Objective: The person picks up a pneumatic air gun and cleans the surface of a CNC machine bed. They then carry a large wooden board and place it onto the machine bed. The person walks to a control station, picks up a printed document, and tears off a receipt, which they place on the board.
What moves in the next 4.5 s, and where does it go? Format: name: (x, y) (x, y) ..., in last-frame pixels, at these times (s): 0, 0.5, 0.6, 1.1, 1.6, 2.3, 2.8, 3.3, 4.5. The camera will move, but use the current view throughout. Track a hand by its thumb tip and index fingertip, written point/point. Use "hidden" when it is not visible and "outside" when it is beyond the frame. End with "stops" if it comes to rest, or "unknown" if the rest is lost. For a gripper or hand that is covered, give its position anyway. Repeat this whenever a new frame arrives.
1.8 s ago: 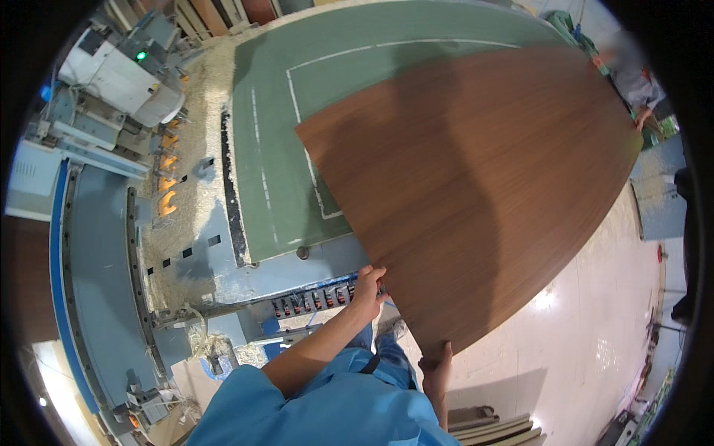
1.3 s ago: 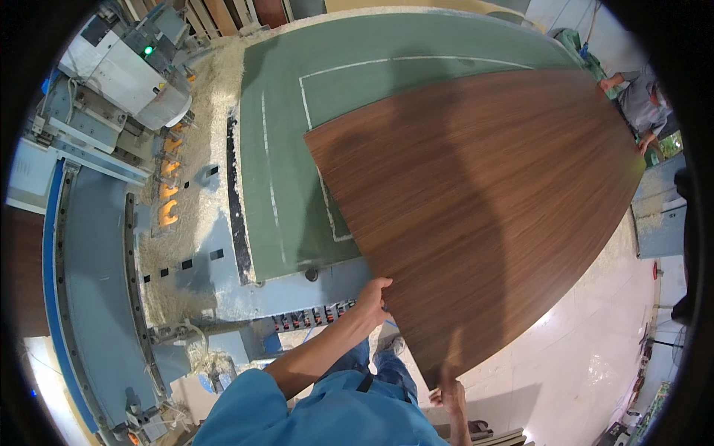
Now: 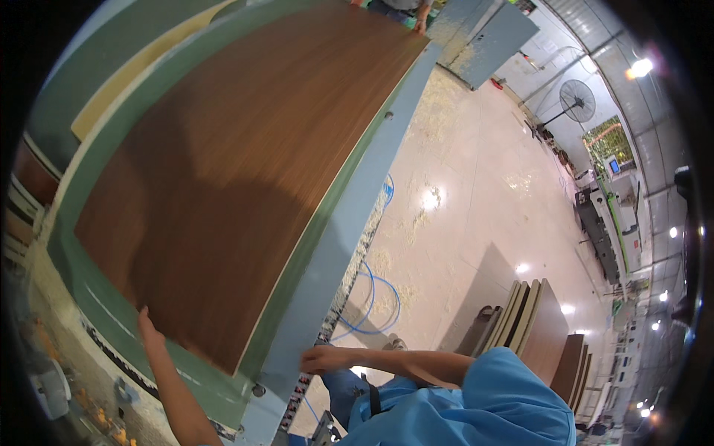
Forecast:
large brown wooden board: (245, 167) (261, 138) (265, 135) (246, 184) (275, 143) (288, 117) (321, 98) stops
left hand: (142, 304)/(149, 304) (154, 303)/(155, 307) (153, 299)/(155, 299) (256, 364)/(226, 364) (250, 359)/(227, 359) (243, 358)/(221, 358) (329, 338)/(317, 340) (467, 279)/(459, 279) (519, 206)/(515, 209)
right hand: (299, 369)/(310, 373) (444, 347)/(445, 351) (450, 348)/(450, 352) (438, 339)/(437, 343) (454, 310)/(452, 313) (445, 347)/(443, 350) (460, 330)/(458, 334) (503, 309)/(502, 311) (545, 262)/(541, 263)

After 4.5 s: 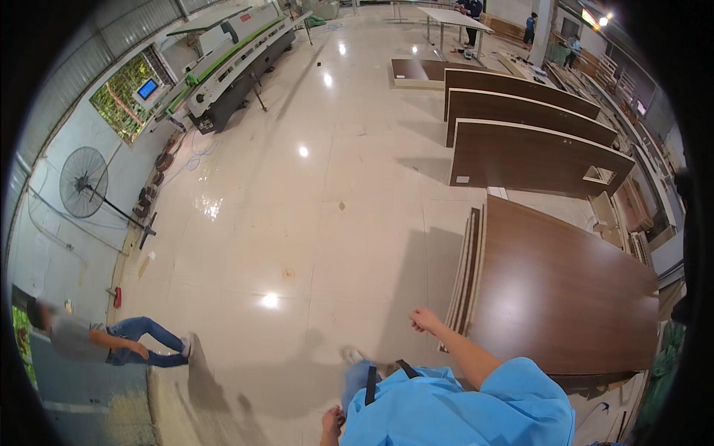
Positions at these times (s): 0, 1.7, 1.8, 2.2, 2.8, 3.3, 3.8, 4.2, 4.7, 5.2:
left hand: (335, 406)/(341, 407) (245, 159)/(247, 162) (249, 139)/(250, 143) (280, 97)/(281, 100) (310, 75)/(310, 77) (312, 80)/(312, 83) (320, 77)/(321, 76) (321, 94)/(321, 97) (306, 127)/(306, 126) (264, 191)/(265, 191)
right hand: (408, 315)/(410, 319) (325, 154)/(328, 156) (334, 162)/(334, 164) (323, 121)/(322, 124) (315, 95)/(313, 96) (291, 94)/(289, 96) (282, 111)/(282, 112) (269, 128)/(270, 127) (254, 144)/(255, 143) (247, 160)/(247, 158)

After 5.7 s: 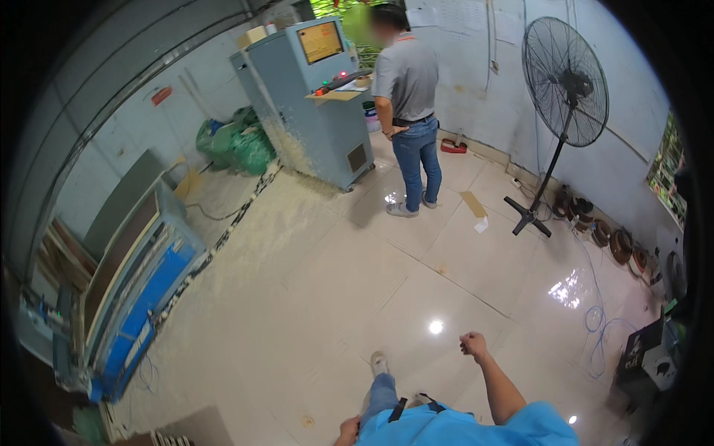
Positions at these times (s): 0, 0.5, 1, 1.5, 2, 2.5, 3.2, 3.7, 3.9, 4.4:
left hand: (359, 415)/(361, 417) (333, 304)/(333, 308) (409, 243)/(411, 246) (437, 213)/(439, 217) (447, 177)/(448, 181) (458, 168)/(460, 174) (437, 129)/(436, 131) (409, 66)/(405, 68) (380, 67)/(376, 70) (374, 86)/(371, 90)
right hand: (460, 339)/(461, 344) (468, 355)/(466, 360) (504, 273)/(504, 280) (507, 215)/(508, 218) (503, 182)/(504, 184) (442, 99)/(444, 102) (375, 68)/(370, 69) (357, 90)/(354, 94) stops

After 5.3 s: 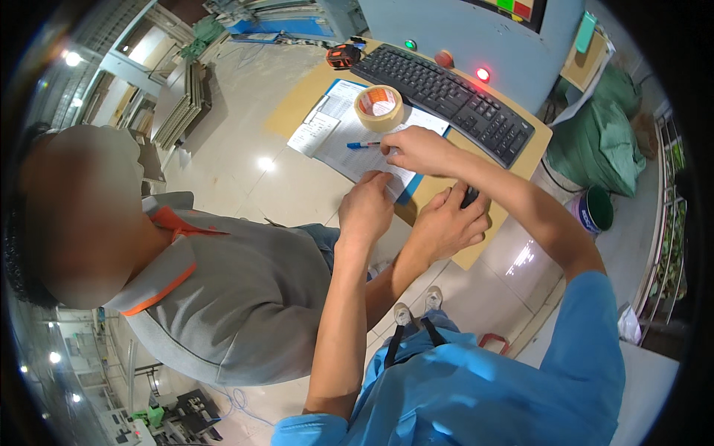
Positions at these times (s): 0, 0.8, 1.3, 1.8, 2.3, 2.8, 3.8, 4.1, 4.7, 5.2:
roll of tape: (378, 107) (378, 107) (378, 107) (378, 107) (377, 108) (339, 81) (354, 94) stops
blue and white pen: (370, 145) (398, 137) (397, 142) (398, 143) (380, 135) (343, 90) (379, 97) (384, 102) stops
blue clipboard with printed sheets: (370, 139) (370, 139) (377, 141) (376, 144) (377, 144) (366, 143) (341, 299) (466, 359) (537, 393) (541, 376)
small white paper receipt: (311, 134) (320, 126) (326, 124) (319, 137) (316, 154) (293, 157) (229, 359) (361, 354) (483, 356) (489, 353)
left hand: (381, 190)/(387, 178) (335, 134)/(311, 119) (329, 141)/(311, 118) (332, 147)/(301, 122) (316, 133)/(301, 142) (289, 138)/(283, 149) (201, 340)/(187, 319) (352, 340)/(348, 322) (496, 358)/(492, 305) (496, 353)/(499, 323)
right hand: (393, 158)/(389, 145) (414, 137)/(414, 131) (410, 150)/(410, 135) (411, 145)/(410, 140) (394, 137)/(390, 131) (351, 96)/(355, 91) (380, 84)/(388, 80) (600, 290)/(571, 269) (553, 410)/(565, 394) (561, 391)/(568, 376)

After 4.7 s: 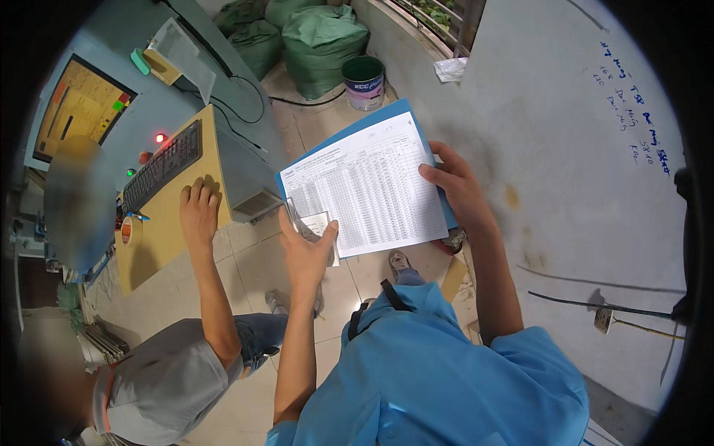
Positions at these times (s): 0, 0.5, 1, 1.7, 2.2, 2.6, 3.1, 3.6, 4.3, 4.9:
blue clipboard with printed sheets: (366, 185) (364, 180) (360, 192) (369, 206) (367, 209) (363, 202) (363, 204) (366, 206) (371, 221) (382, 236)
small white paper receipt: (318, 236) (327, 229) (329, 243) (344, 262) (346, 266) (328, 266) (324, 266) (324, 270) (347, 282) (364, 300)
left hand: (334, 223)/(282, 211) (338, 222)/(311, 209) (340, 237)/(309, 228) (350, 258)/(328, 245) (348, 258)/(325, 251) (328, 260)/(314, 246) (323, 264)/(311, 245) (321, 266)/(312, 249) (351, 276)/(323, 264) (343, 265)/(328, 273)
right hand: (423, 168)/(416, 150) (422, 155)/(412, 144) (418, 163)/(407, 151) (420, 177)/(408, 164) (417, 178)/(405, 166) (415, 170)/(403, 160) (422, 165)/(409, 154) (425, 165)/(413, 153) (422, 182)/(424, 155) (376, 303)/(366, 282)

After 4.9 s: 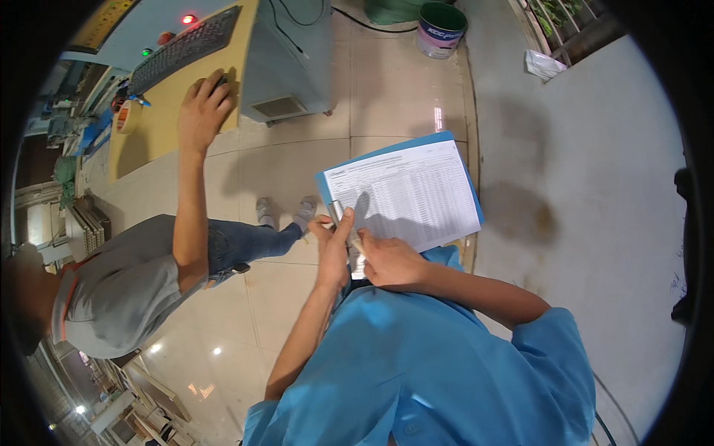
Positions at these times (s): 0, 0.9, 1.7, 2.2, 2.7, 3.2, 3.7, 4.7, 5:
blue clipboard with printed sheets: (402, 198) (396, 163) (388, 161) (386, 164) (384, 165) (384, 168) (381, 168) (381, 164) (383, 161)
small white paper receipt: (356, 256) (370, 247) (446, 212) (445, 213) (443, 216) (437, 219) (427, 220) (397, 233) (390, 236)
left hand: (347, 213)/(328, 214) (334, 205)/(324, 184) (321, 188)/(314, 163) (319, 192)/(313, 167) (318, 193)/(312, 169) (318, 194)/(310, 167) (318, 196)/(309, 170) (321, 193)/(312, 172) (322, 190)/(311, 166)
right hand: (367, 265)/(365, 238) (372, 248)/(366, 238) (458, 223)/(453, 207) (455, 224)/(452, 208) (453, 226)/(449, 208) (447, 228)/(443, 212) (440, 230)/(436, 213) (409, 237)/(400, 225) (405, 240)/(396, 228)

